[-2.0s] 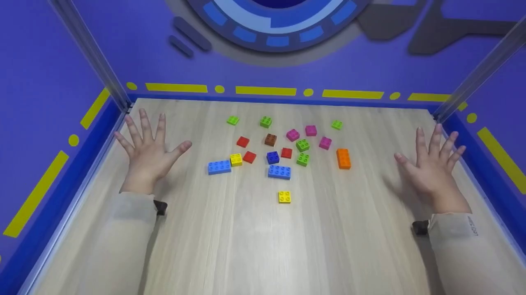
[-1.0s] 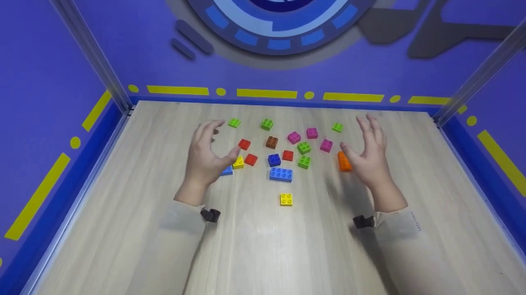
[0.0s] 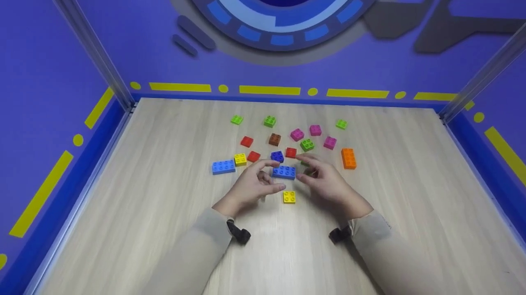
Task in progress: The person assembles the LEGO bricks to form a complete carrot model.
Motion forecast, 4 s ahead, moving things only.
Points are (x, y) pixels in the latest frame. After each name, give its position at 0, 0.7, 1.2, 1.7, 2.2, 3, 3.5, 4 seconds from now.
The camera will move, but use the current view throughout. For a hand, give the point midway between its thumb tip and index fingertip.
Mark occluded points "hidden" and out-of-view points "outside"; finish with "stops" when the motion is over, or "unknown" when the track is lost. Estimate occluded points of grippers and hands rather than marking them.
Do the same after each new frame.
light blue long brick: (284, 172) (287, 175) (290, 169) (290, 173) (286, 181) (286, 185) stops
left hand: (285, 177) (290, 196) (288, 195) (286, 190) (284, 185) (286, 190) stops
right hand: (298, 169) (298, 181) (300, 177) (298, 177) (295, 187) (294, 190) stops

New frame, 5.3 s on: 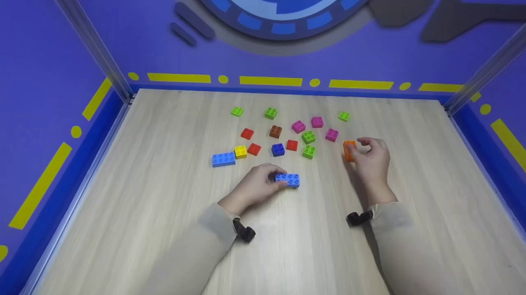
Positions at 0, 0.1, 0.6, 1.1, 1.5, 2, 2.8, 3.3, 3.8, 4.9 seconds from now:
orange long brick: (349, 151) (350, 150) (350, 149) (344, 145) (321, 149) (293, 162) (281, 175) stops
right hand: (355, 146) (354, 149) (353, 154) (346, 150) (326, 154) (303, 167) (291, 180) (288, 179) stops

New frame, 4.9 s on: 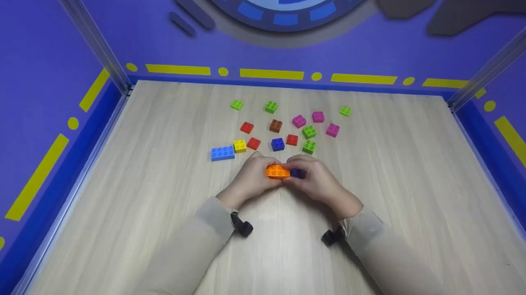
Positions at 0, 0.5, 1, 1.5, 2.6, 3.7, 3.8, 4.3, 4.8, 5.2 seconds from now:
light blue long brick: (297, 174) (294, 175) (293, 176) (295, 179) (291, 184) (294, 176) (293, 176) (293, 175) (291, 179) (292, 179)
light blue long brick: (223, 153) (223, 153) (223, 153) (223, 153) (219, 155) (284, 146) (292, 149) (308, 155) (302, 169) (302, 170)
right hand: (285, 176) (290, 176) (269, 147) (233, 146) (227, 159) (285, 152) (293, 154) (308, 160) (301, 172) (298, 174)

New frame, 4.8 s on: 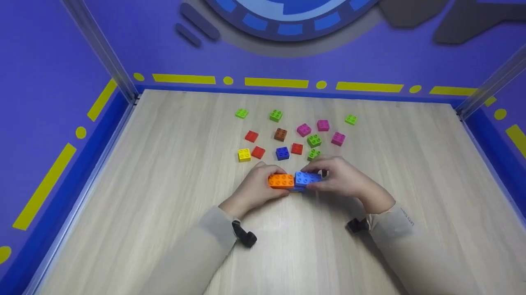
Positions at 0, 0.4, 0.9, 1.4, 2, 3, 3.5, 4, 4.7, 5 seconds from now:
yellow square brick: (244, 155) (244, 155) (244, 155) (244, 155) (244, 155) (244, 154) (250, 153) (266, 164) (273, 174) (274, 176)
left hand: (291, 187) (291, 187) (291, 187) (291, 186) (291, 182) (249, 155) (254, 157) (270, 168) (278, 178) (279, 180)

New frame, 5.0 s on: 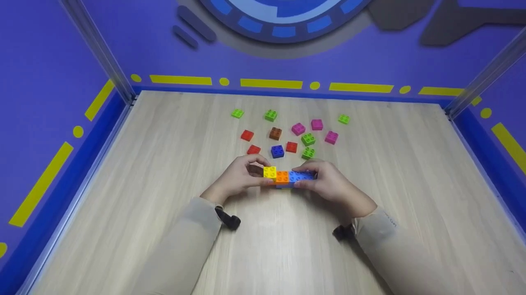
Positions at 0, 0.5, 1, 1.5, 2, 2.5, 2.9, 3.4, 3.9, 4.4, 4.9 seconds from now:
lime green square brick: (307, 152) (307, 152) (307, 152) (307, 152) (308, 155) (311, 159) (314, 156) (311, 165) (306, 169) stops
right hand: (295, 180) (296, 180) (296, 178) (320, 156) (316, 161) (317, 164) (318, 159) (313, 168) (308, 172) stops

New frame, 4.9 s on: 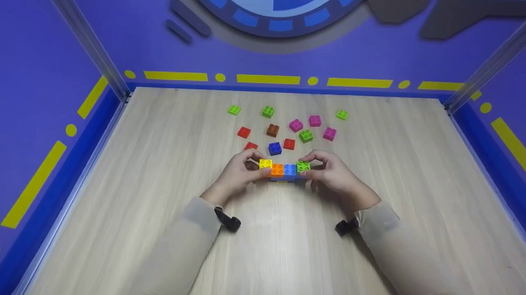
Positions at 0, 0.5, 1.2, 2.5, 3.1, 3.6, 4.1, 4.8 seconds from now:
dark blue square brick: (275, 148) (275, 148) (276, 148) (274, 144) (277, 160) (277, 166) stops
left hand: (272, 168) (261, 154) (274, 145) (275, 149) (278, 163) (278, 171) stops

